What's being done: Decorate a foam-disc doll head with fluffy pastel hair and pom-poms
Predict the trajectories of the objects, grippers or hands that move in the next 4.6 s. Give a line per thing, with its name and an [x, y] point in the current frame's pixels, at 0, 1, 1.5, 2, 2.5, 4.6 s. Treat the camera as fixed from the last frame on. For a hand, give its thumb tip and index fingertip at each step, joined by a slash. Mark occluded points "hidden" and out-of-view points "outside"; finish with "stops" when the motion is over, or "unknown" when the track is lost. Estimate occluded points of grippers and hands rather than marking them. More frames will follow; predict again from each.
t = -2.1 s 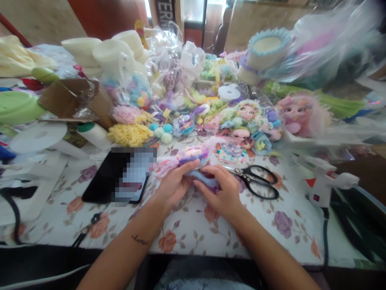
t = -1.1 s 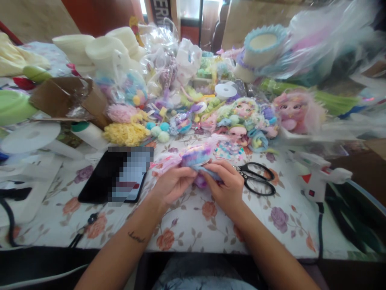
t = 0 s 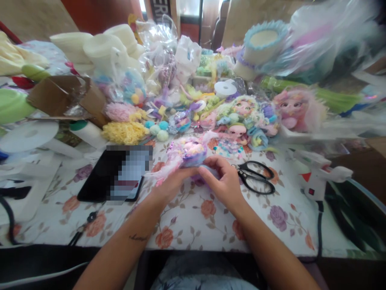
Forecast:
white hot glue gun: [319, 171] [319, 171] [319, 171] [319, 171] [319, 171] [333, 177]
left hand: [203, 168]/[203, 164] [198, 171]/[199, 164] [200, 169]/[200, 165] [202, 171]/[201, 164] [202, 172]/[201, 165] [194, 166]/[195, 157]
right hand: [202, 168]/[204, 166] [204, 167]/[204, 172] [205, 167]/[206, 173] [204, 168]/[207, 173] [204, 168]/[208, 173] [308, 182]/[319, 196]

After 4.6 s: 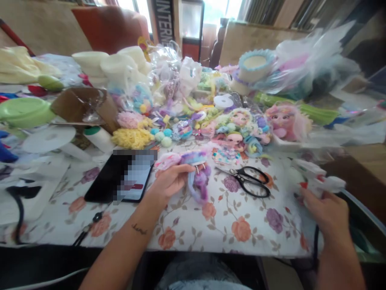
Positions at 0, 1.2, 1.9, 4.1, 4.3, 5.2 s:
white hot glue gun: [317, 179] [224, 185] stops
left hand: [197, 169]/[198, 160] [191, 167]/[190, 160] [194, 169]/[193, 164] unknown
right hand: [299, 185]/[310, 198] [216, 201]/[212, 210] [216, 201]/[214, 210] stops

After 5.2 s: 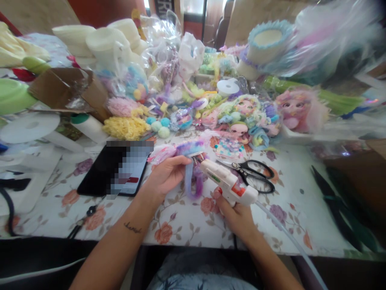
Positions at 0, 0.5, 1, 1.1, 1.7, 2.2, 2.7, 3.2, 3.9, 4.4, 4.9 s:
white hot glue gun: [227, 180] [229, 180] [227, 181] [227, 179] [334, 174] [316, 169] stops
left hand: [192, 162]/[191, 154] [190, 162]/[187, 152] [190, 161]/[190, 149] [190, 160]/[191, 148] [185, 160]/[190, 145] [191, 162]/[194, 148] [191, 160]/[189, 155] unknown
right hand: [216, 194]/[215, 208] [217, 191]/[219, 208] [215, 194]/[212, 188] [216, 193]/[212, 187] [312, 177]/[306, 182] [305, 184]/[308, 182] [198, 169]/[206, 173] [197, 170]/[202, 168] [208, 168]/[204, 162] [198, 165]/[200, 163] [201, 165]/[199, 167]

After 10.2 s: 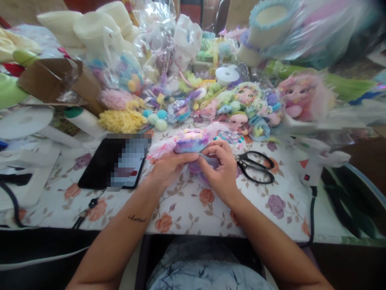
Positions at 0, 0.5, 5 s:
left hand: [201, 154]/[198, 142] [200, 153]/[196, 144] [192, 147]/[189, 143]
right hand: [201, 156]/[202, 158] [201, 155]/[202, 157] [204, 157]/[203, 143]

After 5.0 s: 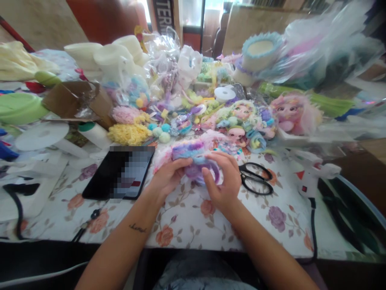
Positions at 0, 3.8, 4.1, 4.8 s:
doll head with fluffy pastel hair: [191, 153] [194, 160] [194, 157] [197, 160]
left hand: [194, 159]/[191, 156] [198, 161]/[192, 161] [197, 161]/[193, 158] [205, 170]/[204, 160]

